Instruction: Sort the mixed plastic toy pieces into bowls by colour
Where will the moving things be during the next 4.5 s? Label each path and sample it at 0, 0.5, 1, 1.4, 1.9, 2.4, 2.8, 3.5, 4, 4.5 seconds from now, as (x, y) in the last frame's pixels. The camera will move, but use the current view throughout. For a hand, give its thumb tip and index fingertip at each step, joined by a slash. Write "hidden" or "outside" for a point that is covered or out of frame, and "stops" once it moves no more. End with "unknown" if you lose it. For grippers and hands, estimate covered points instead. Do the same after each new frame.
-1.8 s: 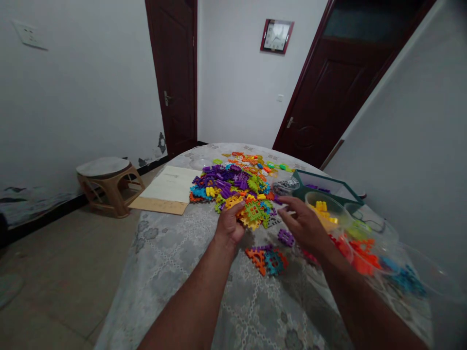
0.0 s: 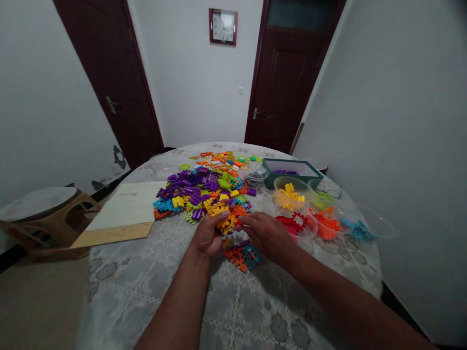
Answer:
orange square tile: (237, 216) (283, 203) (315, 219) (331, 221) hidden hidden hidden hidden hidden hidden
orange window tile: hidden (243, 217) (244, 220) (254, 221) (317, 205) (322, 221) (322, 221) hidden hidden hidden
grey lattice piece: hidden hidden (234, 242) (247, 237) (241, 235) (235, 234) (230, 233) (258, 177) (253, 178) (253, 178)
left hand: (231, 214)/(227, 201) (234, 217)/(229, 203) (235, 219)/(231, 202) (239, 221)/(236, 202) (225, 211)/(221, 199) (217, 207)/(214, 200) (218, 206)/(217, 200) (218, 207)/(215, 204) (201, 202)/(223, 203) (214, 202)/(227, 206)
right hand: (246, 229)/(237, 222) (294, 213)/(287, 206) (309, 218)/(302, 209) (260, 240)/(249, 224) (321, 212)/(316, 205) (292, 227)/(285, 219) (234, 233)/(227, 227) (265, 180)/(261, 178) (245, 206)/(239, 201) (229, 231)/(222, 220)

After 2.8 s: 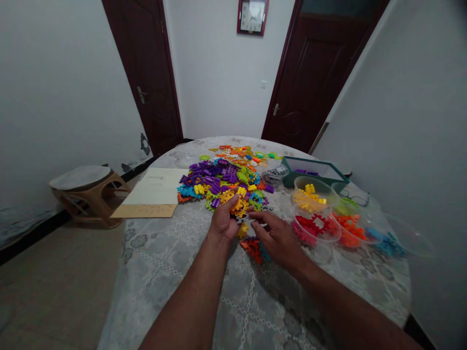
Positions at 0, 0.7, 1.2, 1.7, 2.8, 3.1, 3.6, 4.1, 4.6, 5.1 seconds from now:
grey lattice piece: (249, 223) (279, 172) (273, 173) (273, 173) (273, 173) (273, 173) hidden hidden hidden hidden
yellow toothed tile: hidden (240, 209) (239, 205) (243, 211) (308, 199) (308, 199) hidden hidden hidden hidden
orange ridged block: hidden hidden hidden hidden (246, 215) (249, 216) (340, 208) (344, 207) (349, 225) (349, 225)
yellow open frame piece: hidden hidden hidden hidden hidden hidden (250, 217) (251, 217) (249, 217) (256, 225)
yellow open frame piece: hidden hidden hidden hidden hidden hidden hidden hidden (251, 205) (258, 215)
left hand: (239, 196)/(238, 190) (239, 197)/(235, 194) (223, 190)/(242, 194) (234, 192)/(246, 197) (234, 190)/(245, 200) (237, 191)/(247, 200) (241, 192)/(251, 200) (245, 193)/(252, 200) (241, 193)/(253, 199) (249, 195)/(264, 203)
right hand: (253, 224)/(247, 217) (287, 176)/(282, 174) (266, 199)/(260, 194) (249, 221)/(242, 210) (271, 214)/(265, 201) (250, 228)/(246, 215) (335, 217)/(334, 206) (342, 216)/(341, 203) (355, 219)/(354, 206) (269, 217)/(262, 210)

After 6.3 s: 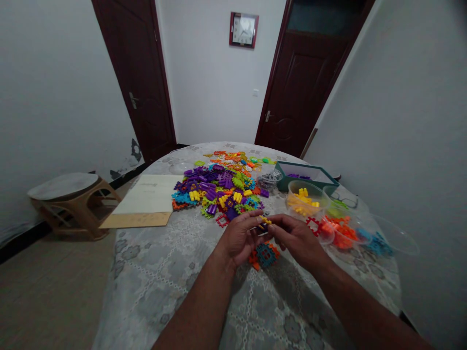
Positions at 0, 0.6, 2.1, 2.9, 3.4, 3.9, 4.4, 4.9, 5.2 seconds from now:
yellow open frame piece: (266, 223) (306, 189) (305, 199) (305, 199) hidden hidden hidden hidden hidden
dark purple square tile: (259, 231) (256, 227) (235, 214) stops
purple lattice square: (275, 227) (275, 227) (270, 239) (264, 247) (262, 242) (258, 245) stops
orange lattice square: (274, 251) (274, 251) hidden hidden hidden (243, 240) (250, 242) (249, 235) (250, 229)
orange triangular lattice piece: (254, 261) (254, 261) hidden hidden (248, 248) (249, 248) (250, 248) (251, 249) (252, 244)
solid yellow square tile: hidden hidden (235, 230) (239, 237) (242, 242) hidden hidden hidden hidden
left hand: (263, 219)/(262, 213) (255, 215)/(255, 212) (267, 270)/(263, 233) (254, 246)/(255, 228) (242, 257)/(244, 233) (243, 247)/(246, 239) (253, 250)/(258, 236) (256, 241)/(257, 233) (261, 235)/(258, 226)
right hand: (269, 226)/(263, 223) (314, 187)/(311, 183) (278, 237)/(269, 218) (268, 257)/(261, 235) (266, 247)/(262, 232) (265, 261)/(259, 236) (265, 255)/(260, 242) (264, 254)/(258, 241) (264, 258)/(258, 242)

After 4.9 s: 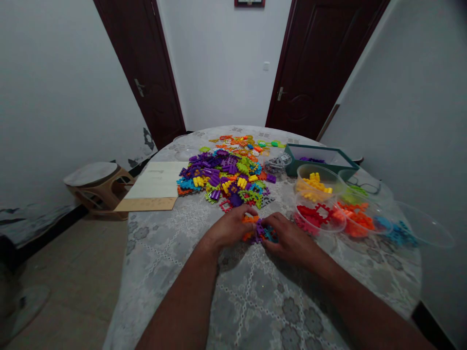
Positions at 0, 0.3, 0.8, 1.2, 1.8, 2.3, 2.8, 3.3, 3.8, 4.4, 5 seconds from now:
blue lattice square: (268, 233) (268, 234) (267, 230) (264, 231) (275, 218) (268, 222) (277, 219) (289, 221) (318, 184) (283, 159) (395, 210)
purple lattice square: (260, 230) (261, 233) (258, 224) (259, 226) (267, 209) (252, 213) (250, 215) (244, 205) (246, 200) (239, 195) (241, 196)
orange lattice square: (250, 221) (251, 215) (250, 212) (248, 208) (242, 215) hidden hidden hidden (243, 212) stops
small purple lattice piece: hidden hidden hidden hidden hidden hidden (250, 228) (242, 220) stops
orange triangular lattice piece: (249, 235) (250, 230) (250, 229) (251, 223) hidden hidden hidden hidden hidden hidden hidden
left hand: (256, 228)/(258, 219) (261, 222)/(260, 213) (260, 217)/(258, 212) (258, 212)/(255, 205) (246, 204)/(244, 199) (252, 202)/(255, 202) (252, 207)/(252, 199) (244, 200)/(242, 192) stops
right hand: (265, 240)/(260, 227) (264, 244)/(259, 228) (262, 234)/(262, 227) (263, 234)/(262, 225) (267, 216)/(266, 212) (256, 223)/(257, 202) (264, 220)/(269, 198) (291, 220)/(273, 204) (322, 181)/(317, 180) (289, 160)/(288, 160) (406, 214)/(399, 206)

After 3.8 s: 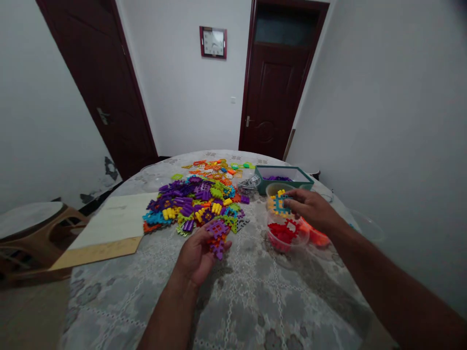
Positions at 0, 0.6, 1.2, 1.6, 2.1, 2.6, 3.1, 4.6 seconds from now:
blue lattice square: (280, 204) (252, 184) (342, 218) (342, 224) (341, 233) stops
purple lattice square: (218, 230) (212, 226) (215, 226) (215, 225) (233, 233) (246, 220) (266, 180) (271, 180)
orange lattice square: (217, 243) (208, 241) (209, 242) (211, 241) (224, 241) (226, 241) (218, 235) (304, 223)
small purple lattice piece: (218, 252) (209, 251) (210, 255) (210, 253) (218, 264) (215, 268) (210, 261) (225, 251)
left hand: (215, 234)/(216, 221) (212, 231)/(211, 218) (214, 232)/(214, 220) (216, 231)/(216, 219) (234, 239)/(233, 225) (233, 245)/(235, 230) (222, 245)/(225, 223) (228, 237)/(226, 223)
right hand: (284, 201)/(281, 200) (258, 183)/(257, 183) (350, 220)/(344, 214) unknown

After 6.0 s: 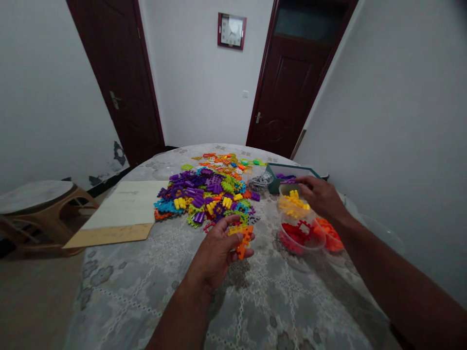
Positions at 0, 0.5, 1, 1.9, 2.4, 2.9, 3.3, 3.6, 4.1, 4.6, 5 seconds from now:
orange triangular lattice piece: (244, 242) (238, 241) (245, 230) (331, 230) (331, 230) hidden hidden hidden hidden hidden hidden
solid yellow square tile: (236, 231) (234, 231) (241, 239) (254, 240) (260, 246) (303, 190) (300, 194) (298, 197) (293, 203) stops
bunch of mixed-colour toy pieces: hidden hidden hidden (229, 211) (229, 211) (229, 211) (229, 211) (229, 211) (227, 210) (227, 216) (229, 225)
left hand: (246, 234)/(240, 217) (239, 236)/(239, 219) (242, 235)/(242, 220) (251, 236)/(250, 234) (257, 246)/(256, 244) (238, 237)/(240, 233) (231, 238)/(230, 223) (227, 241)/(222, 220) (230, 245)/(217, 215) (234, 241)/(215, 215) (225, 243)/(225, 218)
right hand: (300, 186)/(295, 182) (261, 227)/(255, 214) (255, 244)/(245, 237) (302, 235)/(295, 227) (270, 251)/(263, 249) (308, 190)/(307, 189) (246, 188)/(246, 189) (224, 172)/(228, 173) (224, 189)/(227, 184) (225, 200)/(230, 204) (230, 211)/(234, 216)

